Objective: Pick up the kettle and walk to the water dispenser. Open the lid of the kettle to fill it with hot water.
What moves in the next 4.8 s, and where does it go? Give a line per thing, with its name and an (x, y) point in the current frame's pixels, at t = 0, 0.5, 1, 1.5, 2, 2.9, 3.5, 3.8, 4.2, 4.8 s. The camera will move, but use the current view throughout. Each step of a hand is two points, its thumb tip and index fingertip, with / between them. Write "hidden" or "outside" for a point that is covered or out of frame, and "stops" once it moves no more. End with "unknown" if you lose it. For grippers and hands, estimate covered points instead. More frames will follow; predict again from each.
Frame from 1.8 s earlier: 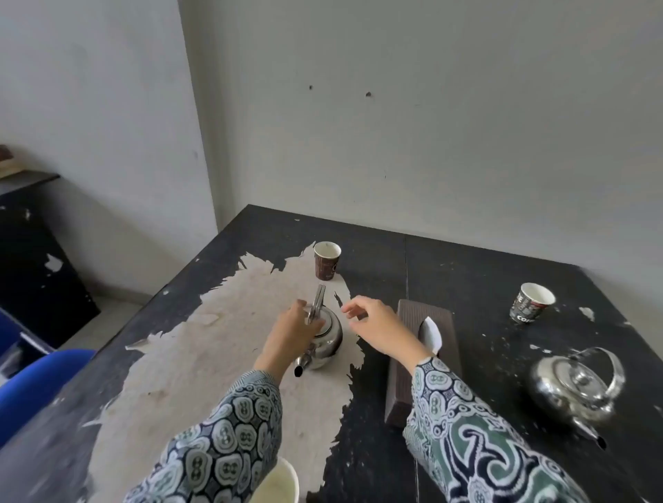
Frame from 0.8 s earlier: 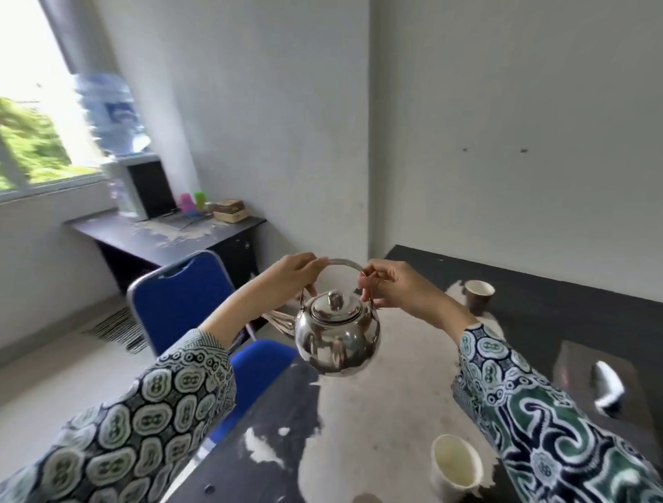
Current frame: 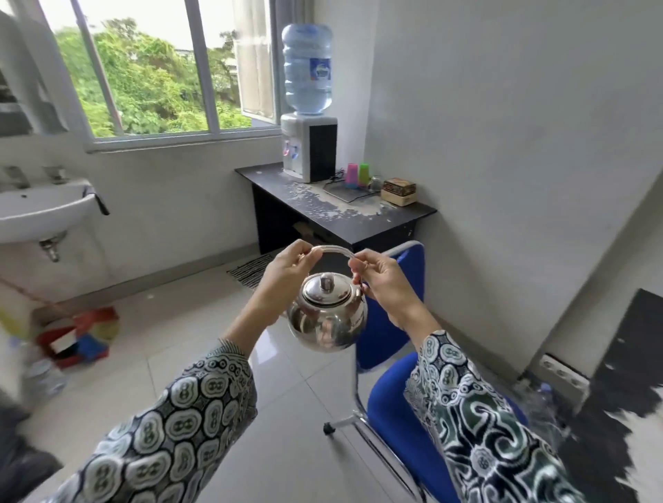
stainless steel kettle: (327, 314) (260, 225) (250, 178) (258, 161) (271, 160) (271, 161) (271, 163) (271, 163) stops
round steel kettle lid with knob: (327, 287) (252, 198) (243, 157) (253, 142) (267, 144) (267, 146) (268, 148) (268, 148) (269, 151) (270, 154)
left hand: (320, 250)/(320, 263) (253, 187)/(255, 192) (248, 157)/(248, 158) (256, 146)/(255, 150) (266, 151)/(267, 152) (270, 158)/(273, 155) (265, 162)/(266, 162) (269, 161)/(271, 161) (272, 164)/(280, 162) (273, 168)/(280, 162)
right hand: (345, 260)/(347, 272) (270, 195)/(270, 200) (260, 159)/(260, 164) (267, 145)/(266, 148) (277, 148)/(276, 151) (278, 157)/(276, 157) (274, 165)/(276, 163) stops

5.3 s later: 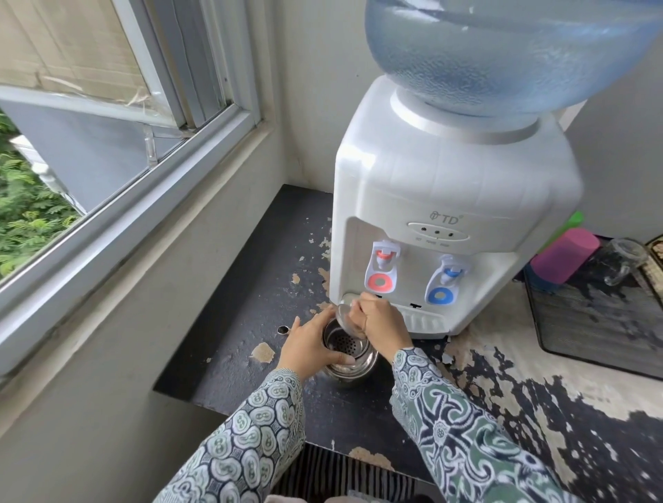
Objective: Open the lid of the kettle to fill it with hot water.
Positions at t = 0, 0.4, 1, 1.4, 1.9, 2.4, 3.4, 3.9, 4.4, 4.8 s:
stainless steel kettle: (349, 353) (347, 353) (348, 355) (346, 356) (373, 327) (377, 313) (378, 312) (375, 309) stops
round steel kettle lid with knob: (351, 319) (387, 330) (407, 387) (412, 387) stops
left hand: (355, 355)/(337, 300) (355, 355)/(344, 309) (355, 356)/(343, 308) (354, 398)/(333, 316) (381, 358)/(350, 280) (385, 333)/(351, 264) (385, 325)/(356, 262) stops
right hand: (348, 305)/(354, 322) (385, 325)/(393, 331) (395, 379)/(419, 383) (379, 351)/(374, 341) (400, 323)/(401, 307) (395, 308)/(408, 285) (398, 270)/(398, 286) (392, 323)/(391, 305) (398, 322)/(389, 301) (399, 322)/(388, 302)

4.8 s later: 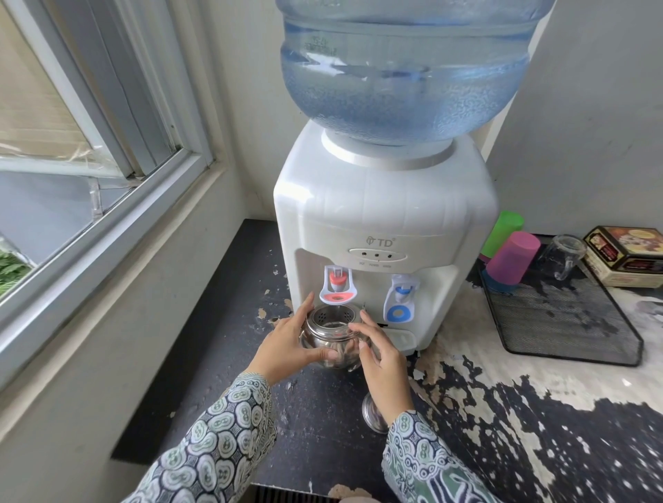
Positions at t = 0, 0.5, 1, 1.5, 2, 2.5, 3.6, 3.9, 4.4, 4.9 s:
stainless steel kettle: (334, 336) (334, 337) (335, 337) (335, 335) (335, 336) (336, 336) (339, 338) (337, 339) (334, 338) (333, 364)
red and white dispenser tap lever: (338, 296) (338, 296) (338, 296) (338, 296) (338, 296) (338, 296) (336, 301) (336, 310) stops
left hand: (342, 354)/(315, 294) (341, 354)/(318, 293) (343, 354)/(318, 293) (341, 350)/(317, 290) (341, 350)/(316, 290) (341, 349)/(315, 290) (341, 352)/(317, 290) (342, 354)/(317, 288) (344, 359)/(320, 290) (341, 409)/(318, 341)
right hand: (361, 345)/(347, 326) (364, 347)/(349, 327) (366, 350)/(349, 326) (369, 351)/(349, 324) (368, 352)/(350, 325) (363, 337)/(351, 322) (346, 300)/(351, 312) (347, 316)/(351, 322) (350, 321)/(365, 302) (354, 373)/(358, 344)

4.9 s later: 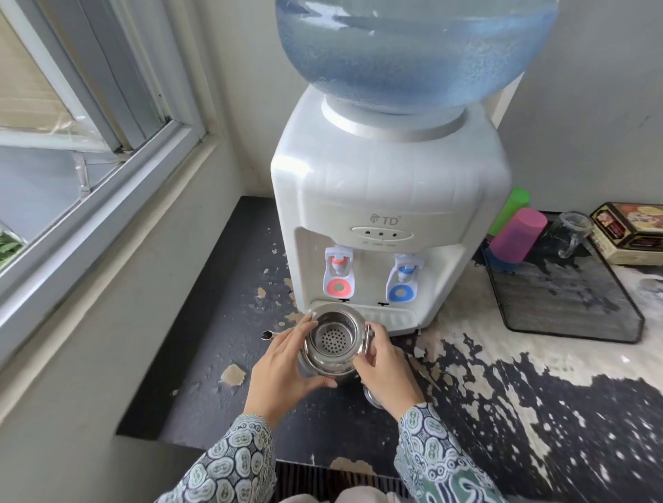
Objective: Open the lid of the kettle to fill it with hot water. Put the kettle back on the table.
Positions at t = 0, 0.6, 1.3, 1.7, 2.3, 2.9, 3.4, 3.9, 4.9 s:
stainless steel kettle: (335, 343) (331, 370) (330, 371) (322, 376) (324, 374) (327, 379) (368, 382) outside hidden
round steel kettle lid with knob: (373, 394) (381, 388) (369, 338) (325, 356) (325, 355) (327, 362) (372, 365) outside hidden
left hand: (343, 387)/(319, 320) (338, 414)/(318, 342) (333, 412)/(309, 338) (333, 410)/(315, 339) (329, 409)/(311, 344) (327, 346)/(311, 359) (352, 354)/(349, 352) outside unknown
right hand: (356, 352)/(360, 323) (375, 359)/(372, 349) (365, 344)/(365, 328) (328, 363)/(322, 344) (323, 358)/(318, 343) (345, 342)/(334, 347) (393, 355)/(383, 353) outside unknown

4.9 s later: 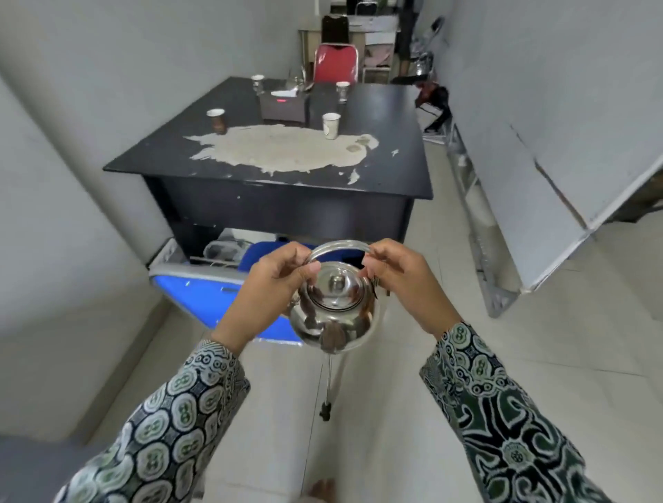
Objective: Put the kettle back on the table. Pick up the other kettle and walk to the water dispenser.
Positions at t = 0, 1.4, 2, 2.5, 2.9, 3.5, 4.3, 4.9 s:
stainless steel kettle: (334, 309) (411, 112) (386, 89) (324, 73) (291, 92) (277, 127) (272, 127) (271, 128)
round steel kettle lid with knob: (337, 284) (411, 99) (382, 76) (321, 61) (288, 82) (273, 119) (268, 119) (266, 121)
left hand: (323, 259)/(317, 270) (410, 69)/(412, 82) (383, 51)/(391, 53) (329, 38)/(332, 38) (296, 60)/(300, 58) (279, 104)/(283, 101) (273, 96)/(263, 104) (300, 58)/(294, 58)
right hand: (368, 257)/(366, 265) (426, 74)/(426, 82) (393, 56)/(386, 52) (344, 66)/(334, 59) (310, 87)/(296, 78) (301, 120)/(283, 111) (296, 105)/(289, 110) (305, 62)/(305, 63)

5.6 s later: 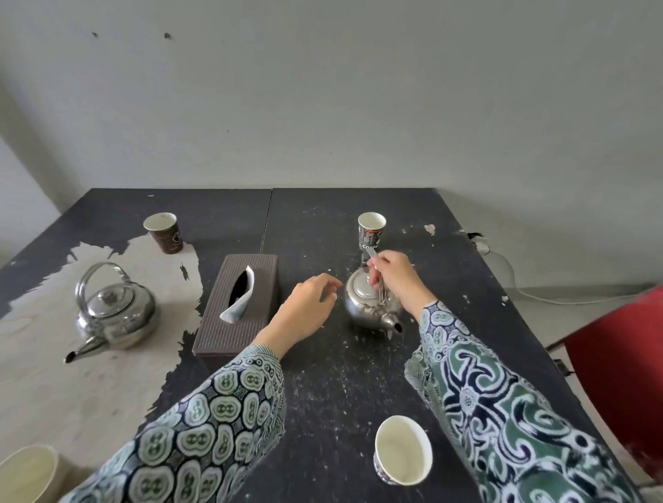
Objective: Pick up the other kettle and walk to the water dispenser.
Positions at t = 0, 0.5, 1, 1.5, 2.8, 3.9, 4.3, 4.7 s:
stainless steel kettle: (372, 299) (162, 326) hidden hidden hidden outside outside outside
left hand: (332, 292)/(336, 277) (121, 233)/(136, 201) unknown
right hand: (374, 256)/(366, 267) (117, 204)/(134, 246) unknown

